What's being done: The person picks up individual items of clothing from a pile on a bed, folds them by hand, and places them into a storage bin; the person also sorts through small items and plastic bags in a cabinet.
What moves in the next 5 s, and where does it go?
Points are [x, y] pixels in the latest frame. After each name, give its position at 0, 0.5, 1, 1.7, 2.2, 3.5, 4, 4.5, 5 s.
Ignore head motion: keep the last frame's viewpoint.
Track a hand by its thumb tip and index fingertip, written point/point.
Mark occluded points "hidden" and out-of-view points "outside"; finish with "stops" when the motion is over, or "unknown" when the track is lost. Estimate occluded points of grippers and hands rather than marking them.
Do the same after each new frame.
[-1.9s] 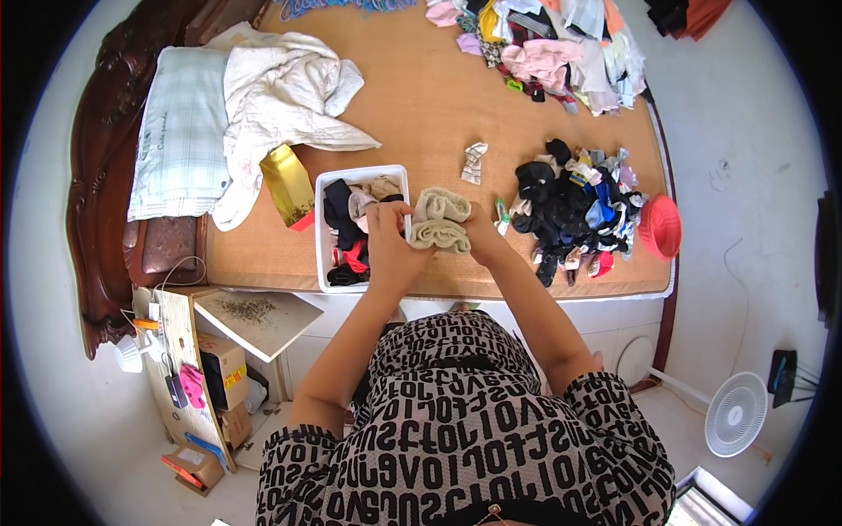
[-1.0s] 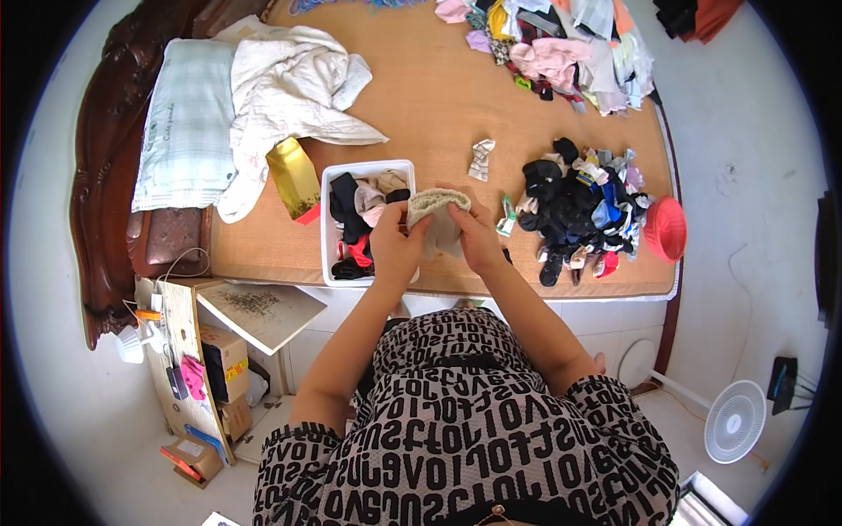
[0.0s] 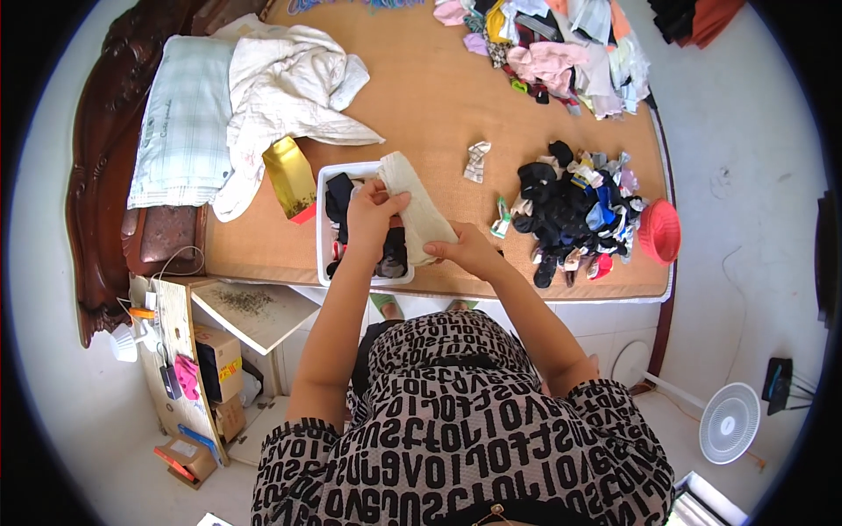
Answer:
cream pair of socks: [416, 208] [443, 219] [431, 210] [415, 198] [432, 201] [449, 219] [451, 243] [430, 243] [402, 244]
left hand: [410, 197]/[401, 185] [428, 234]/[433, 197] [425, 213]/[432, 212] [408, 193]/[418, 182] [426, 204]/[419, 171] [439, 218]/[436, 199] [436, 225]/[459, 217] [418, 234]/[431, 227] [403, 251]/[403, 244]
right hand: [427, 250]/[424, 236] [452, 215]/[448, 188] [430, 211]/[431, 198] [463, 213]/[467, 189] [459, 201]/[454, 202] [482, 190]/[469, 195] [452, 180]/[449, 196] [444, 225]/[436, 222] [409, 247]/[414, 235]

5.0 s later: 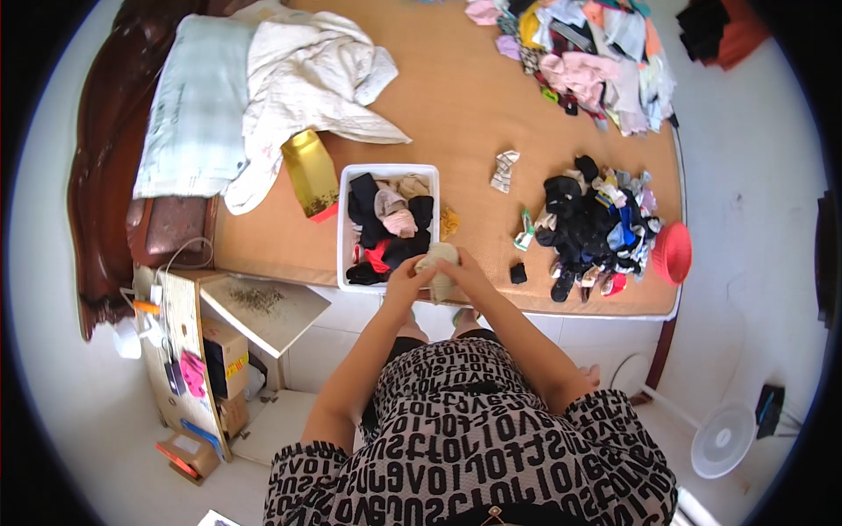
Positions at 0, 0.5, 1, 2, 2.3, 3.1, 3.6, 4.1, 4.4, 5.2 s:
cream pair of socks: [439, 267] [407, 191] [373, 168] stops
white plastic storage bin: [388, 227] [388, 227] [389, 229] [350, 252] [352, 254] [339, 235] [309, 210] stops
gold and red box: [311, 174] [311, 174] [311, 174] [311, 174] [311, 174] [291, 146] [424, 215] [431, 223] stops
mustard yellow socks: [449, 222] [449, 222] [449, 222] [464, 244] [484, 242] [484, 242] [480, 240] [503, 269] [529, 267] [549, 269]
left hand: [431, 267]/[430, 258] [392, 202]/[390, 187] [350, 226]/[340, 210] [314, 276]/[298, 266] [289, 259]/[288, 262] [266, 212]/[271, 209] [399, 262]/[399, 254] [470, 277]/[467, 279] [533, 272]/[529, 261] [546, 273]/[547, 263]
right hand: [438, 263]/[442, 249] [406, 210]/[417, 197] [423, 263]/[435, 243] [458, 256]/[458, 246] [445, 259]/[452, 245] [377, 266]/[382, 256] [481, 254]/[490, 243] [513, 279]/[515, 273] [542, 280]/[547, 276] [556, 275]/[564, 263]

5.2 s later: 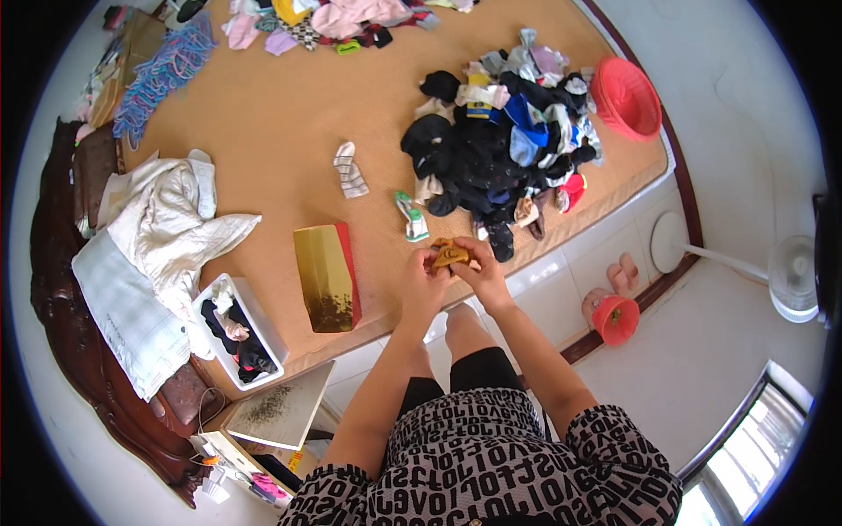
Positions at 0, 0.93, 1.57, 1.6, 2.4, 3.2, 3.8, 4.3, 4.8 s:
mustard yellow socks: [449, 255] [326, 267] stops
black patterned sock: [492, 184] [492, 184] [492, 184] [492, 184] [492, 184] [435, 193] [415, 206] [404, 213] [383, 232]
black patterned sock: [500, 239] [500, 239] [500, 239] [500, 239] [492, 237] [476, 248] [503, 235] stops
bunch of blue and pale gray socks: [531, 124] [531, 124] [531, 124] [531, 124] [531, 124] [531, 124] [520, 133] [416, 186] [401, 197]
left hand: [442, 268]/[437, 255] [352, 280]/[349, 269] [367, 215]/[359, 198] [369, 217]/[360, 200] [451, 199]/[443, 187] [439, 223]/[432, 224] [402, 207]/[404, 219] [396, 221]/[391, 216] [376, 237]/[377, 235]
right hand: [456, 263]/[458, 241] [390, 258]/[389, 245] [447, 173]/[445, 167] [453, 158]/[450, 151] [500, 216]/[506, 211] [476, 234]/[474, 228] [492, 166]/[498, 142] [461, 210]/[453, 200] [532, 134]/[535, 127]

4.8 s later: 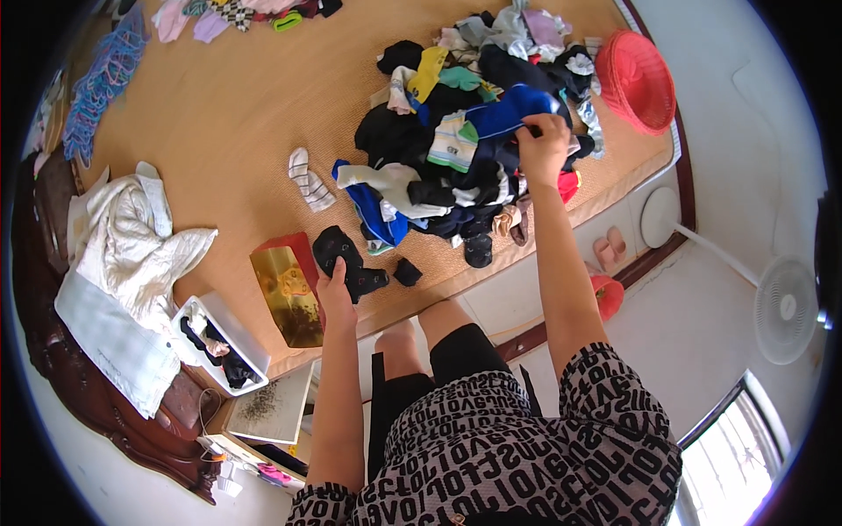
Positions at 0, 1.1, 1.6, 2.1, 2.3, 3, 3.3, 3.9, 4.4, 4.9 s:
black patterned sock: [343, 259] [357, 259] [370, 276] [364, 325] [358, 345] [367, 398] [327, 410] [348, 389] [400, 485] [383, 448]
black patterned sock: [478, 246] [466, 223] [460, 246] [472, 253] [440, 315] [386, 411] [406, 403] [483, 505] [415, 492] [399, 442]
left hand: [338, 257]/[340, 251] [350, 259]/[355, 253] [372, 279]/[378, 270] [353, 308]/[364, 302] [347, 325]/[359, 316] [340, 392]/[368, 364] [303, 394]/[315, 358] [279, 355]/[303, 341] [404, 487]/[406, 461] [377, 431]/[383, 415]
right hand: [523, 131]/[528, 123] [460, 230]/[470, 231] [463, 240]/[468, 237] [491, 254]/[483, 249] [465, 284]/[457, 284] [386, 388]/[387, 375] [413, 419]/[418, 403] [505, 512]/[514, 481] [459, 506]/[453, 428] [396, 447]/[405, 400]

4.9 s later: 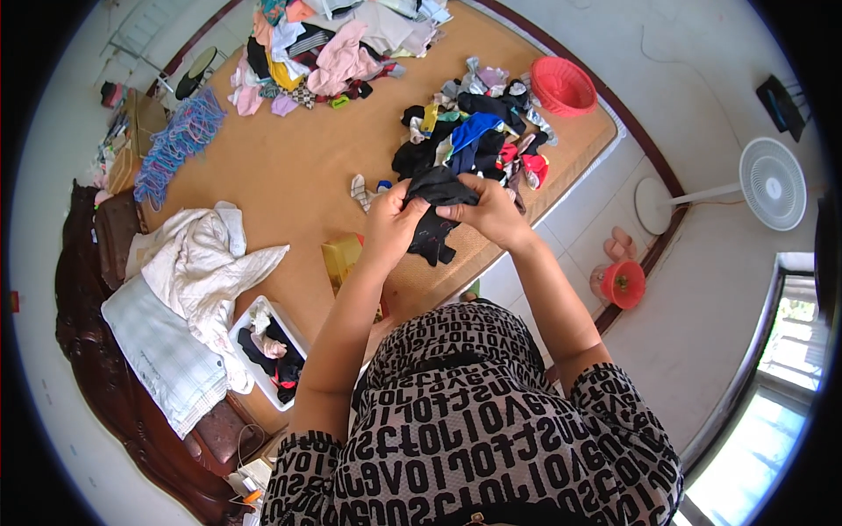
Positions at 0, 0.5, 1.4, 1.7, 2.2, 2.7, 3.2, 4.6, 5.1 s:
black patterned sock: [433, 218] [451, 185] [442, 168] [428, 197] [413, 219] [418, 214] [411, 223] [427, 221] [429, 231]
black patterned sock: [441, 195] [459, 171] [452, 157] [438, 185] [418, 222] [421, 209] [414, 220] [431, 222] [432, 233]
left hand: [427, 198]/[429, 190] [420, 209]/[407, 199] [399, 215]/[398, 208] [383, 213]/[380, 213] [381, 199]/[436, 206] [416, 240]/[429, 214] [420, 232]/[424, 211] [421, 238]/[432, 220] [433, 245]/[430, 227]
right hand: [441, 214]/[441, 183] [494, 141]/[479, 132] [508, 145]/[488, 137] [482, 146]/[474, 137] [427, 228]/[422, 213] [438, 239]/[450, 233] [445, 248]/[436, 217] [441, 233]/[452, 221] [435, 219]/[448, 187]

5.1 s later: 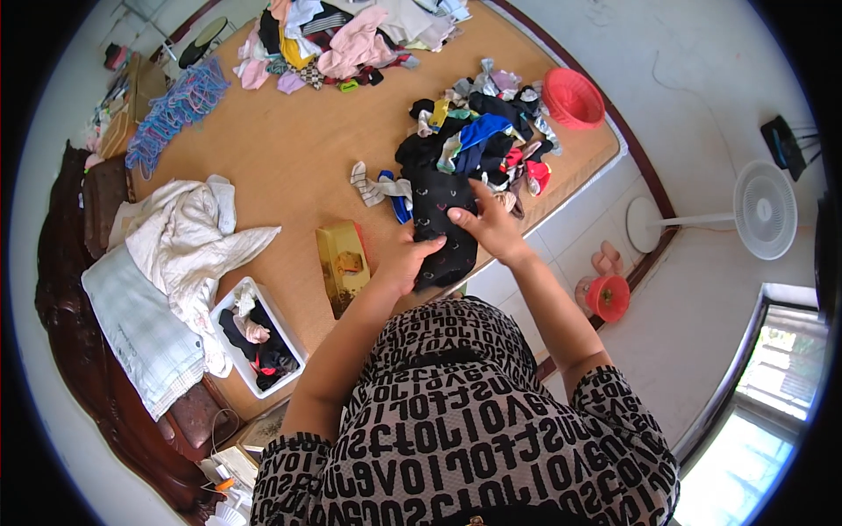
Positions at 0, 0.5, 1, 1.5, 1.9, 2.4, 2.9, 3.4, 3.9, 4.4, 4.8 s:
black patterned sock: [441, 224] [418, 215] [416, 233] [434, 230] [427, 220] [434, 221] [432, 227] [442, 219] [435, 218] [431, 223] [427, 225]
black patterned sock: [443, 226] [423, 219] [422, 236] [436, 231] [431, 223] [436, 222] [435, 230] [444, 218] [437, 219] [433, 224] [430, 227]
left hand: [444, 238]/[441, 220] [383, 196]/[410, 186] [419, 225]/[433, 222] [436, 226]/[442, 220] [428, 233]/[442, 229] [439, 230]/[450, 219] [427, 229]/[438, 222] [443, 244]/[439, 221] [436, 234]/[432, 213] stops
right hand: [450, 212]/[463, 182] [439, 239]/[431, 235] [460, 242]/[455, 214] [445, 244]/[460, 230] [450, 241]/[452, 229] [452, 230]/[458, 216] [450, 253]/[453, 233] [451, 237]/[459, 234] [464, 223]/[464, 208] [454, 228]/[451, 207] [453, 235]/[450, 220]

